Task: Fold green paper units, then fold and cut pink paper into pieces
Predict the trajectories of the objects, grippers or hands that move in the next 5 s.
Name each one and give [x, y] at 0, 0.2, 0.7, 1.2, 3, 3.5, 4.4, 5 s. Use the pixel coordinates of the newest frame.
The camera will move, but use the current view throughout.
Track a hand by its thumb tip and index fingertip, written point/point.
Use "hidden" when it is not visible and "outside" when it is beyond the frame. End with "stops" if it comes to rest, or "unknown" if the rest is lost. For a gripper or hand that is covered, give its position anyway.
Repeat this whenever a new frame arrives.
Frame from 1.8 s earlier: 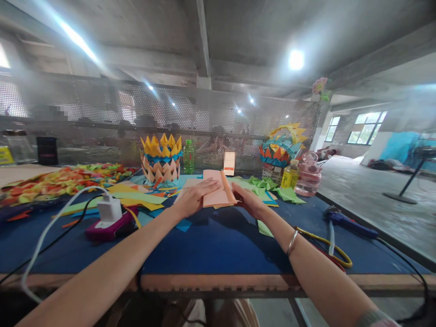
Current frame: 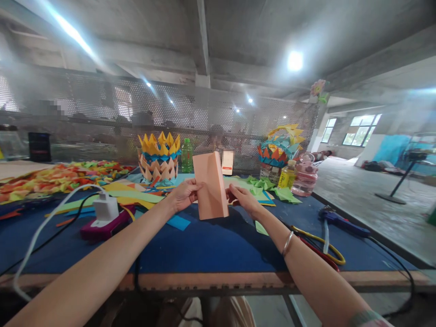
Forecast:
pink paper sheet: [211, 185] [208, 185] [211, 186] [212, 187] [207, 183] [188, 174] [187, 168] [186, 164]
scissors with red and yellow handles: [314, 245] [314, 245] [305, 239] [300, 241] [332, 212] [218, 193] [222, 206] [224, 205]
left hand: [206, 186]/[203, 184] [206, 187]/[203, 184] [211, 188]/[208, 187] [213, 197]/[214, 190] [211, 191]/[211, 186] [191, 178]/[190, 171] unknown
right hand: [228, 183]/[224, 195] [233, 178]/[228, 189] [316, 243]/[310, 244] [314, 248]/[299, 226] [336, 216]/[337, 208] [216, 196]/[223, 185] [224, 191]/[213, 205] [227, 191]/[212, 207]

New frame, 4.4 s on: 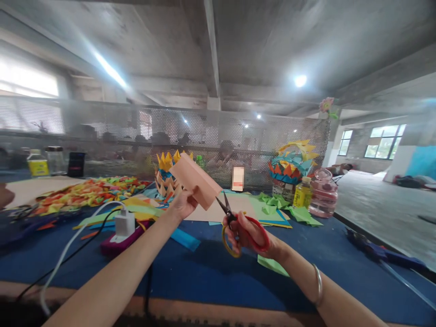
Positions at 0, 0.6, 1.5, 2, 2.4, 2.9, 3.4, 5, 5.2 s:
pink paper sheet: [201, 185] [200, 181] [203, 182] [202, 182] [202, 181] [201, 181] [202, 186] [212, 175] [229, 182]
scissors with red and yellow handles: [237, 228] [238, 228] [241, 230] [242, 231] [242, 232] [242, 231] [249, 220] [251, 216] [255, 214]
right hand: [238, 211]/[227, 225] [241, 211]/[226, 227] [238, 213]/[227, 229] [237, 215]/[229, 230] [238, 215]/[230, 231] [238, 214]/[230, 231] [235, 216]/[242, 221] [242, 203]/[241, 206] [243, 202]/[244, 202]

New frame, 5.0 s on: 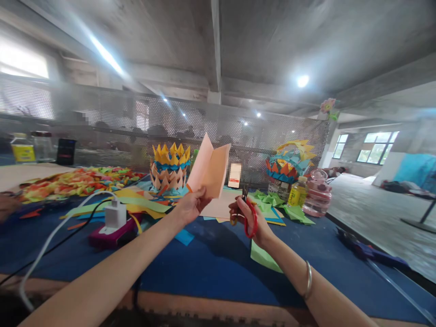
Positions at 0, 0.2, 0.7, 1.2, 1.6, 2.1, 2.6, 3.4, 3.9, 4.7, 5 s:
pink paper sheet: [209, 169] [226, 177] [234, 185] [217, 196] [217, 200] [222, 207] [229, 205] [224, 202] [222, 201] [214, 196] [204, 189]
scissors with red and yellow handles: [247, 212] [251, 210] [254, 208] [242, 215] [241, 215] [253, 208] [260, 202] [255, 204] [252, 207] [244, 213] [248, 211]
left hand: [209, 190]/[208, 190] [218, 197]/[218, 196] [223, 207]/[232, 196] unknown
right hand: [239, 199]/[237, 202] [239, 198]/[240, 198] [241, 202]/[247, 196] [230, 216]/[232, 206] [227, 217]/[233, 209] [240, 200]/[241, 196] [250, 192]/[255, 193] [242, 202]/[248, 196] [238, 207]/[244, 201] [233, 214]/[238, 207] [237, 201]/[239, 210]

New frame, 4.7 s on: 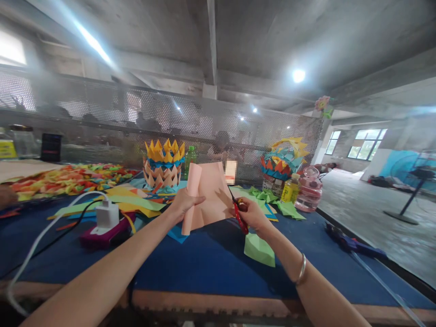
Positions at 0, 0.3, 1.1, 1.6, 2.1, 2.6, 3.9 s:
pink paper sheet: [208, 195] [198, 188] [196, 185] [197, 185] [197, 185] [197, 185] [200, 188]
left hand: [208, 199]/[201, 194] [197, 191]/[189, 189] [195, 187]/[186, 189] [196, 188]/[189, 189] [197, 188]/[189, 189] [198, 188]/[188, 190] [202, 189]/[193, 190]
right hand: [227, 212]/[232, 205] [231, 200]/[233, 209] [227, 205]/[231, 215] [225, 206]/[231, 215] [224, 208]/[232, 217] [224, 209]/[231, 218] [228, 207]/[233, 218]

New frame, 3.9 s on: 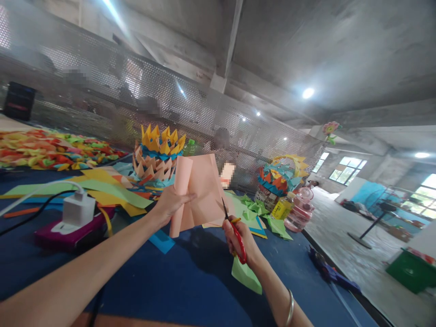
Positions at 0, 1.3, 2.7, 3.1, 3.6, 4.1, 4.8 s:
pink paper sheet: [198, 193] [200, 199] [202, 202] [204, 205] [205, 206] [206, 208] [208, 212]
left hand: [200, 196]/[189, 194] [202, 199]/[195, 195] [204, 204]/[198, 201] [207, 206]/[202, 202] [207, 207]/[200, 205] [207, 210]/[200, 208] [210, 212]/[204, 209]
right hand: [224, 221]/[226, 232] [225, 220]/[225, 231] [227, 216]/[230, 235] [228, 216]/[231, 235] [230, 215]/[231, 235] stops

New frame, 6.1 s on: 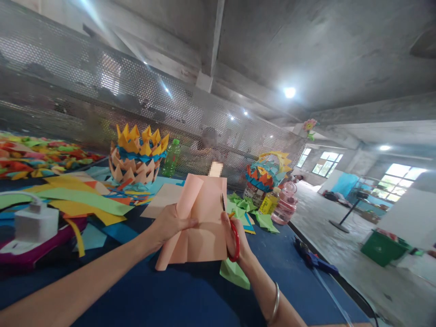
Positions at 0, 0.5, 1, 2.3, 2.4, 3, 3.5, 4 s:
pink paper sheet: [197, 222] [197, 224] [199, 226] [199, 233] [199, 235] [200, 238] [200, 239] [197, 218]
scissors with red and yellow handles: [231, 231] [232, 229] [233, 229] [235, 226] [237, 224] [238, 225] [237, 225] [243, 220]
left hand: [202, 221]/[196, 220] [205, 222]/[203, 216] [207, 224]/[205, 217] [210, 230]/[207, 225] [211, 233]/[209, 225] [212, 236]/[210, 227] [212, 236]/[210, 227] [201, 217]/[197, 213]
right hand: [221, 211]/[221, 230] [224, 211]/[223, 226] [223, 210]/[223, 227] [226, 208]/[229, 224] [227, 208]/[232, 224] [228, 206]/[231, 223] [227, 207]/[231, 223] [237, 201]/[232, 216]

